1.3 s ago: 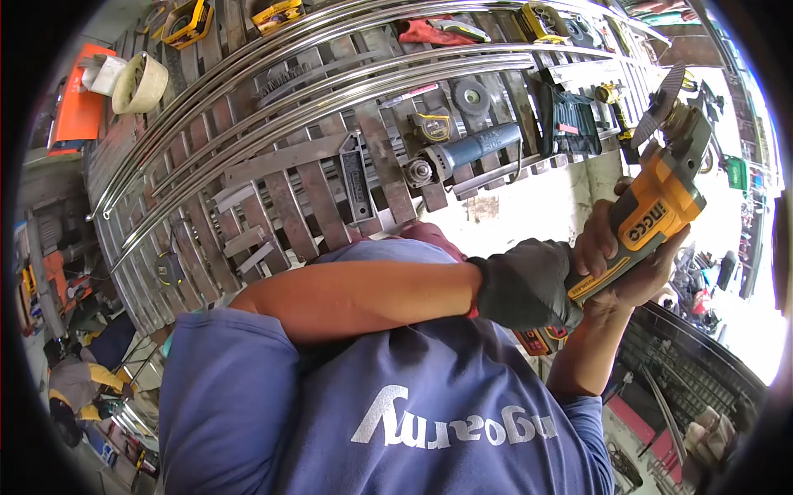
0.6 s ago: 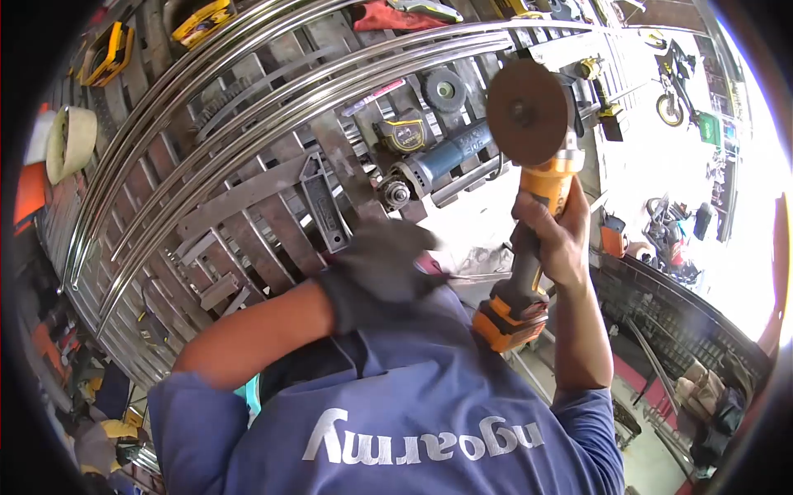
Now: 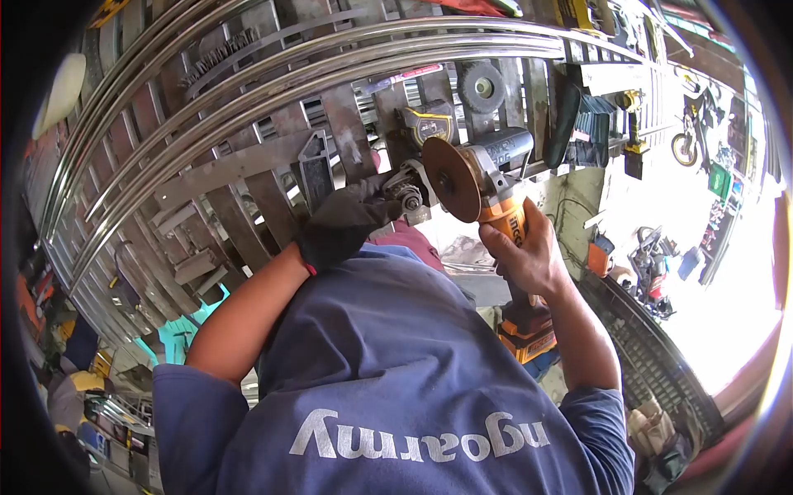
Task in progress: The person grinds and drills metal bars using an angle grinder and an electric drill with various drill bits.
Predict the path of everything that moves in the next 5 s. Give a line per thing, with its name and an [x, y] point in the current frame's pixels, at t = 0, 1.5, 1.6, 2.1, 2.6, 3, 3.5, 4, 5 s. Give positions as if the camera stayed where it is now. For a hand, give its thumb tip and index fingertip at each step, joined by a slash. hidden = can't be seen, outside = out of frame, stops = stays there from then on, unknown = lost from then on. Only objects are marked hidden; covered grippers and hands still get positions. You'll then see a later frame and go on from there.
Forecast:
orange cordless angle grinder: [506, 229] [491, 216] [491, 217] [491, 218] [492, 218] [491, 217] [537, 235] [557, 249] [612, 281]
left hand: [396, 215]/[397, 190] [390, 207]/[401, 170] [388, 209]/[402, 173] [394, 204]/[403, 169] [398, 208]/[405, 174] [402, 207]/[408, 182] [393, 206]/[394, 178] [404, 205]/[399, 177] [374, 269]/[378, 245]
right hand: [482, 230]/[496, 214] [469, 227]/[490, 209] [469, 227]/[489, 207] [468, 228]/[488, 209] [468, 230]/[488, 211] [467, 228]/[487, 207] [526, 234]/[529, 217] [567, 241]/[550, 233] [617, 280]/[621, 250]

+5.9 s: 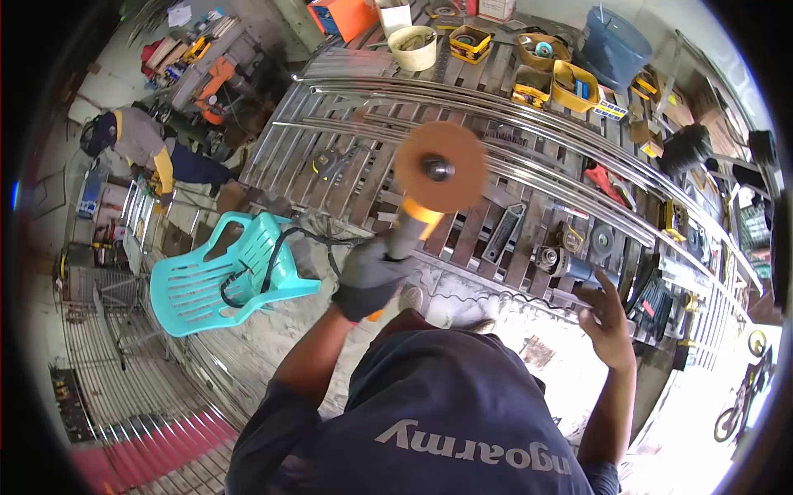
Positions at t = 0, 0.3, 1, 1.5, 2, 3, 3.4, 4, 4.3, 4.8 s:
orange cordless angle grinder: [411, 226] [384, 213] [610, 435] [679, 423] [684, 384] [599, 287] [594, 283] stops
left hand: [412, 260]/[408, 251] [380, 258]/[380, 251] [511, 457]/[538, 445] [600, 452]/[608, 442] [606, 405]/[617, 391] [537, 271]/[547, 238] [537, 280]/[543, 245] [537, 279]/[546, 243] [535, 275]/[545, 243] [537, 272]/[546, 241]
right hand: [578, 313]/[598, 274] [551, 322]/[559, 302] outside/[626, 434] [688, 466]/[710, 407] [682, 378]/[703, 361] [587, 280]/[602, 284] [581, 278]/[598, 282] stops

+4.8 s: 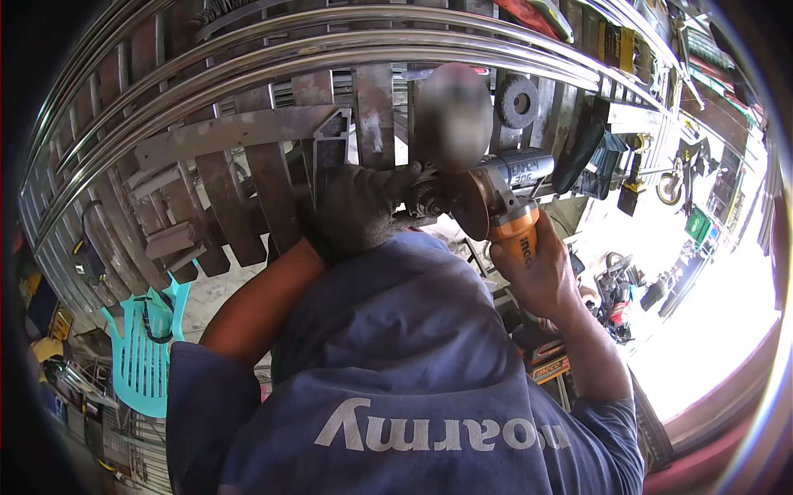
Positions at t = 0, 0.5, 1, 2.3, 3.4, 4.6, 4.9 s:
orange cordless angle grinder: [515, 240] [516, 238] [515, 238] [574, 316] [91, 310] [67, 283] [67, 283]
left hand: [417, 222]/[416, 164] [403, 208]/[411, 166] [419, 219]/[410, 168] [424, 277]/[414, 212] [88, 298]/[100, 286] [53, 377]/[43, 353] unknown
right hand: [492, 248]/[524, 214] [492, 247]/[520, 214] [492, 246]/[520, 216] [574, 314]/[586, 289] [483, 374]/[498, 346] [517, 476]/[535, 467] outside

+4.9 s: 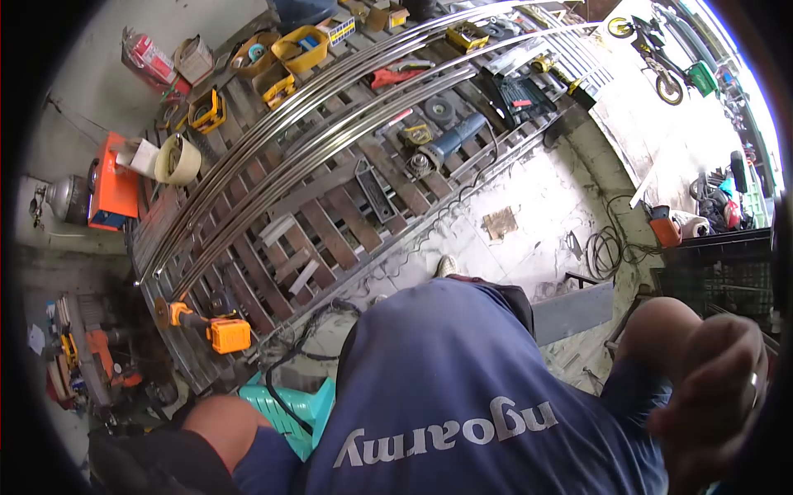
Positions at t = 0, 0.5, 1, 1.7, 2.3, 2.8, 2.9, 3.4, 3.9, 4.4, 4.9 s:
red drill bit holder: [522, 103] [522, 103] [522, 103] hidden hidden hidden hidden [535, 81] [535, 61] [536, 61] [529, 106]
right hand: [668, 442]/[690, 425] [695, 359]/[716, 364] [573, 88]/[570, 84] [530, 99]/[526, 96] [539, 90]/[536, 88] [535, 87]/[534, 89] [533, 89]/[531, 90] [550, 67]/[544, 64] [555, 52]/[546, 46] [547, 55]/[547, 62] [543, 91]/[543, 100]

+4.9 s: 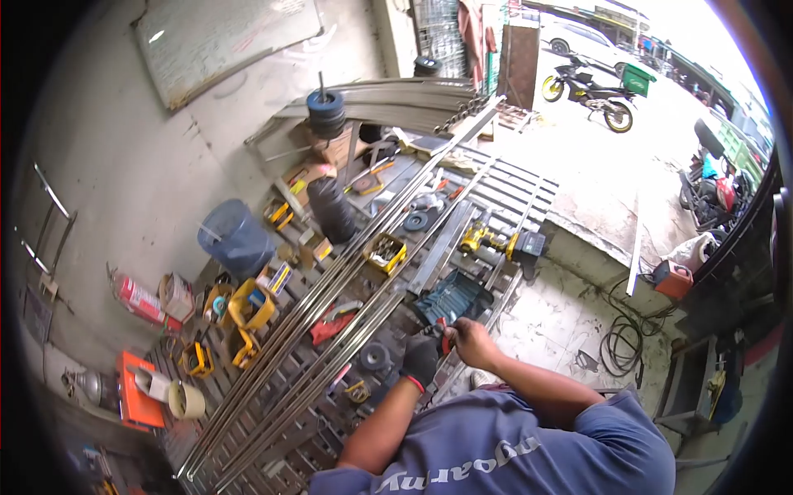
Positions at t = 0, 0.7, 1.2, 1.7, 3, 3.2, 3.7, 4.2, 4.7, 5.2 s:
yellow cordless drill: [492, 241] [492, 241] [482, 241] [486, 255] [489, 472] [490, 475] [476, 464] [487, 447] [490, 451] [500, 452]
red drill bit holder: [446, 337] [446, 326] stops
steel drill bit: hidden hidden hidden hidden [480, 449] [477, 448] [447, 423] [481, 397] stops
left hand: [445, 334]/[446, 336] [457, 286]/[456, 291] [456, 273]/[459, 271] [467, 320]/[471, 324] [457, 456]/[464, 447] [449, 459]/[461, 451] [429, 450]/[441, 443] [449, 426]/[464, 420] [454, 421]/[467, 416] [458, 428]/[463, 422]
right hand: [446, 331]/[452, 334] [477, 271]/[477, 271] [477, 236]/[481, 227] [471, 227]/[482, 235] [476, 448]/[465, 447] [472, 438]/[474, 436] [464, 380]/[456, 386] [470, 373]/[458, 375] [460, 294]/[453, 288] [473, 418]/[455, 425]

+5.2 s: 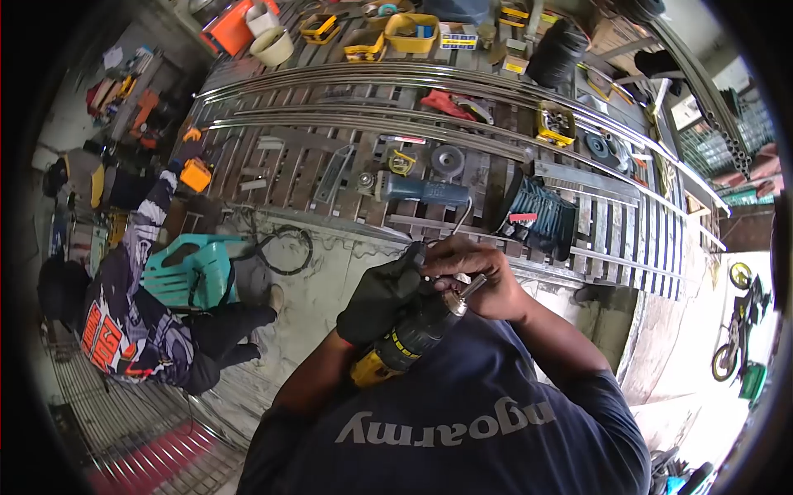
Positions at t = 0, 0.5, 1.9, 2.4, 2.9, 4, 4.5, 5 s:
yellow cordless drill: [403, 343] [396, 350] [386, 351] [396, 291] [554, 214] [386, 209] [377, 204] [373, 193]
steel drill bit: [472, 287] [473, 298] [462, 304] [428, 162] hidden [382, 176] [377, 177] [373, 172]
left hand: [420, 278]/[428, 282] [412, 300]/[426, 289] [423, 352]/[453, 303] [392, 218]/[421, 198] [430, 161]/[420, 118] [373, 180]/[380, 176] stops
right hand: [440, 290]/[423, 272] [429, 280]/[424, 267] [480, 304]/[477, 292] [471, 309]/[448, 208] [531, 262]/[538, 205] [371, 212]/[393, 208] [359, 206]/[383, 207] [355, 195]/[377, 194]

